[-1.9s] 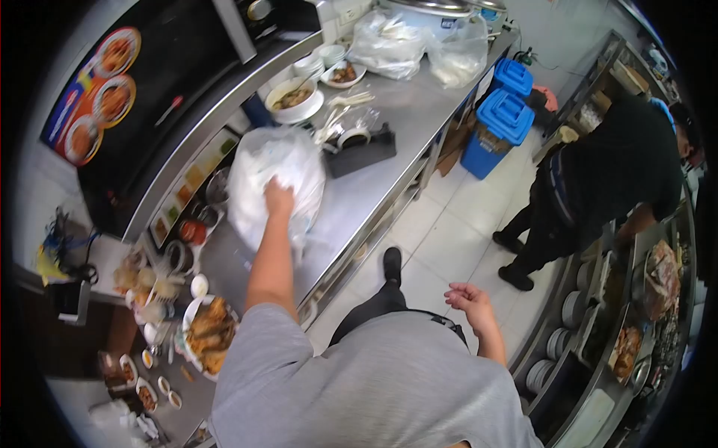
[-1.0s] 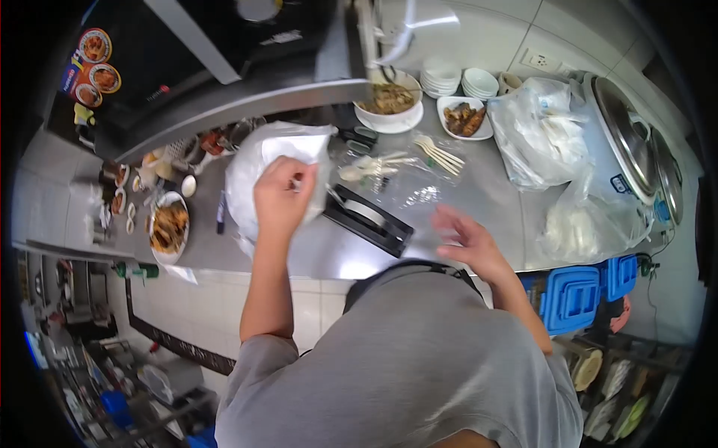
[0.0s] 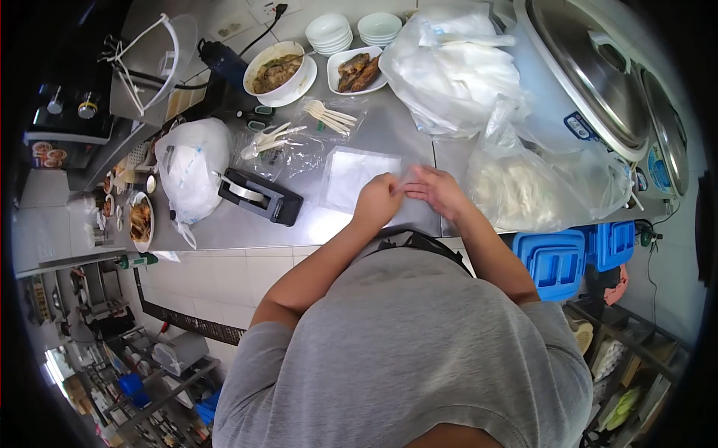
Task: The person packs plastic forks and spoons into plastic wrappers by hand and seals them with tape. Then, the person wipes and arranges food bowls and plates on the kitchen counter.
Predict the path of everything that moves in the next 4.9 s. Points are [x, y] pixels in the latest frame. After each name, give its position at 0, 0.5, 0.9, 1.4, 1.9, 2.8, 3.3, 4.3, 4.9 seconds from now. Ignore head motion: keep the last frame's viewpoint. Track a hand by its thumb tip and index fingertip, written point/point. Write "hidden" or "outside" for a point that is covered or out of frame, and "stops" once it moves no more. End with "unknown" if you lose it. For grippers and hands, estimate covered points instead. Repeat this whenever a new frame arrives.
clear plastic wrapper with white napkin: [361, 181] [359, 183] [352, 197] [333, 191] [321, 201] stops
white plastic fork and spoon: hidden hidden hidden hidden hidden [290, 194] [320, 220] [316, 251] [174, 289]
left hand: [406, 193]/[393, 186] [396, 186]/[385, 193] [365, 161]/[380, 177] [356, 168]/[355, 179] [281, 141]/[281, 139] [290, 166]/[315, 170] [326, 196]/[348, 200] [319, 235]/[322, 251] [157, 276]/[171, 269]
right hand: [417, 167]/[410, 169] [402, 178]/[405, 183] [376, 181]/[384, 183] [377, 177]/[382, 178] [336, 110]/[340, 112] [290, 156]/[290, 141] [339, 182]/[336, 175] [338, 218]/[336, 207] [171, 272]/[172, 268]

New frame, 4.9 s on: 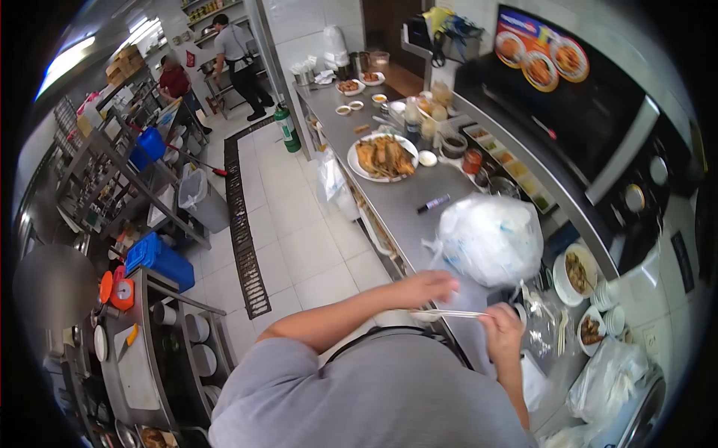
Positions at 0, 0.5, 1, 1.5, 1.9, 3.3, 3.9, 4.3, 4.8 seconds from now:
clear plastic wrapper with white napkin: [532, 383] [532, 383] [532, 383] [532, 383] [532, 383] [532, 383] [518, 389] [519, 397] [528, 389]
white plastic fork and spoon: [449, 315] [248, 244] [228, 167] [240, 147] [262, 136] [504, 357] [543, 424] [542, 412] [526, 394]
left hand: [453, 283]/[456, 293] [258, 228]/[270, 233] [240, 153]/[247, 159] [250, 137]/[255, 143] [270, 127]/[274, 134] [507, 383]/[506, 402] [548, 394]/[556, 390] [551, 391]/[555, 395] [547, 390]/[560, 379]
right hand: [482, 316]/[486, 316] [285, 237]/[288, 245] [378, 99]/[383, 97] [363, 90]/[374, 81] [321, 100]/[329, 94] [489, 407]/[488, 401] outside [554, 425]/[549, 426] [537, 406]/[533, 410]

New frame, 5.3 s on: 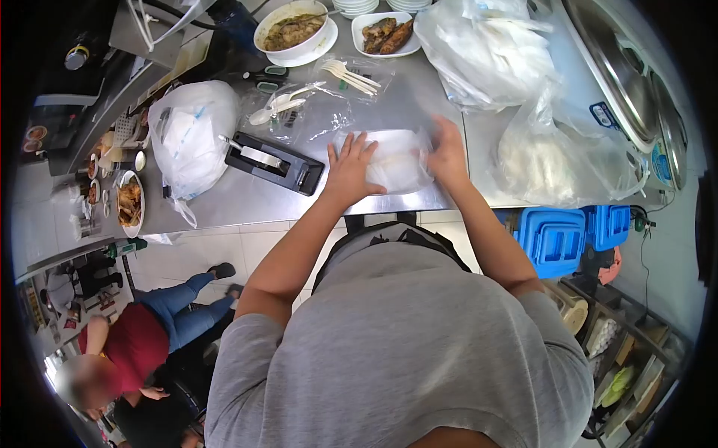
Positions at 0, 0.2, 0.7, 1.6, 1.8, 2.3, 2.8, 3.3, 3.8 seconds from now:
clear plastic wrapper with white napkin: [393, 160] [398, 166] [402, 161] [409, 158] [406, 159] [398, 165] [396, 166] [397, 156] [394, 156]
left hand: [381, 191]/[374, 144] [383, 198]/[376, 147] [392, 195]/[377, 143] [402, 197]/[378, 139] [402, 198]/[379, 139] [381, 198]/[373, 164] [356, 210]/[358, 195] [350, 182]/[350, 180] [344, 153]/[340, 154]
right hand: [430, 140]/[430, 131] [439, 138]/[438, 133] [475, 179]/[477, 173] [410, 170]/[419, 151] [425, 167]/[437, 135] [476, 145]/[454, 93] [465, 76]/[457, 11] [445, 180]/[445, 168] [448, 148]/[451, 152]

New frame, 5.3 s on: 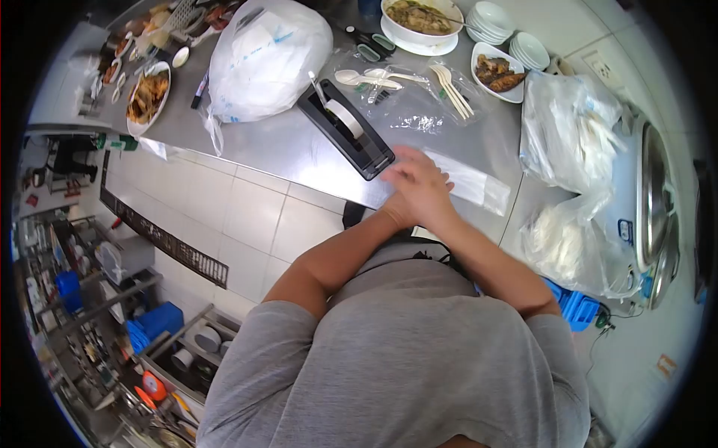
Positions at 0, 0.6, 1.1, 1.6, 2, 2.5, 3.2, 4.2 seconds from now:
left hand: [436, 204]/[449, 184] [437, 206]/[450, 181] [442, 212]/[455, 184] [439, 201]/[449, 176] [439, 204]/[450, 178] [435, 201]/[442, 177] [431, 203]/[439, 181] [445, 170]/[448, 160]
right hand: [386, 171]/[386, 166] [421, 166]/[436, 163] [404, 199]/[400, 199] [393, 192]/[390, 189] [419, 196]/[419, 189] [389, 172]/[388, 170] [417, 158]/[416, 158] [474, 155]/[470, 144]

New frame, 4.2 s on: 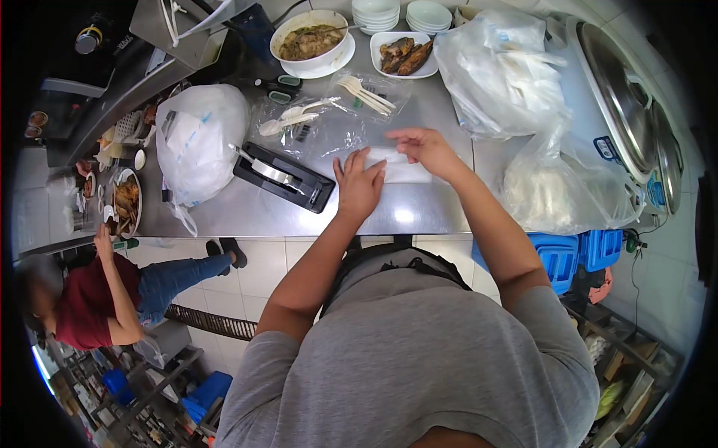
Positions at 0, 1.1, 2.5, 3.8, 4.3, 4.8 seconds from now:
clear plastic wrapper with white napkin: [404, 167] [414, 174] [428, 162] [431, 165] [412, 153] [387, 145]
left hand: [381, 175]/[382, 164] [369, 158]/[362, 144] [424, 162]/[430, 153] [425, 208]/[417, 173] [403, 181]/[400, 153] [368, 164]/[375, 144]
right hand: [398, 149]/[391, 141] [380, 159]/[383, 149] [508, 168]/[490, 134] [445, 174]/[443, 161] [450, 188]/[439, 187] [433, 157]/[421, 152]

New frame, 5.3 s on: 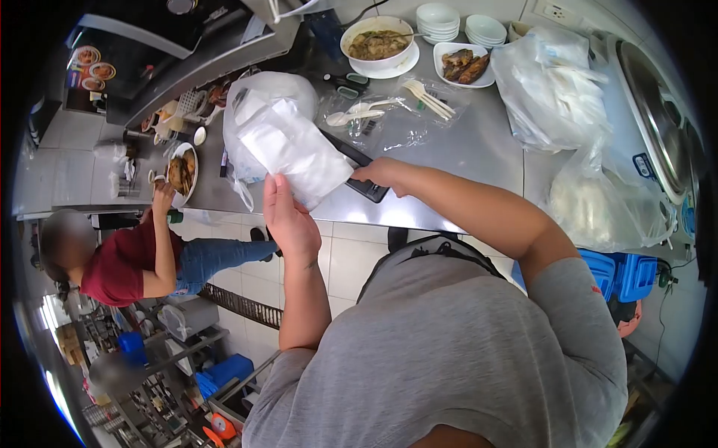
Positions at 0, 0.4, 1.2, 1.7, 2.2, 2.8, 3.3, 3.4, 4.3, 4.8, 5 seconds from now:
clear plastic wrapper with white napkin: [295, 151] [308, 153] [417, 139] [443, 129] [427, 144] [516, 126] [566, 65] hidden hidden hidden hidden
clear plastic wrapper with white napkin: hidden hidden hidden hidden hidden hidden hidden hidden [258, 112] [383, 200] [431, 175]
left hand: [275, 175]/[284, 162] [290, 174]/[301, 165] [399, 153]/[408, 143] [423, 159]/[419, 143] [397, 159]/[397, 145] [440, 143]/[446, 140] [442, 146]/[446, 144] [430, 145]/[434, 141] [273, 120]/[264, 125] [386, 186]/[392, 175] [426, 153]/[415, 122]
right hand: [349, 174]/[361, 180] [386, 198]/[383, 199] [438, 167]/[449, 168] [438, 159]/[445, 159] [503, 178]/[498, 169] [524, 132]/[529, 128] [569, 92]/[566, 88] [585, 88]/[582, 78] [536, 163]/[534, 147] [448, 165]/[429, 135] [473, 162]/[467, 158]

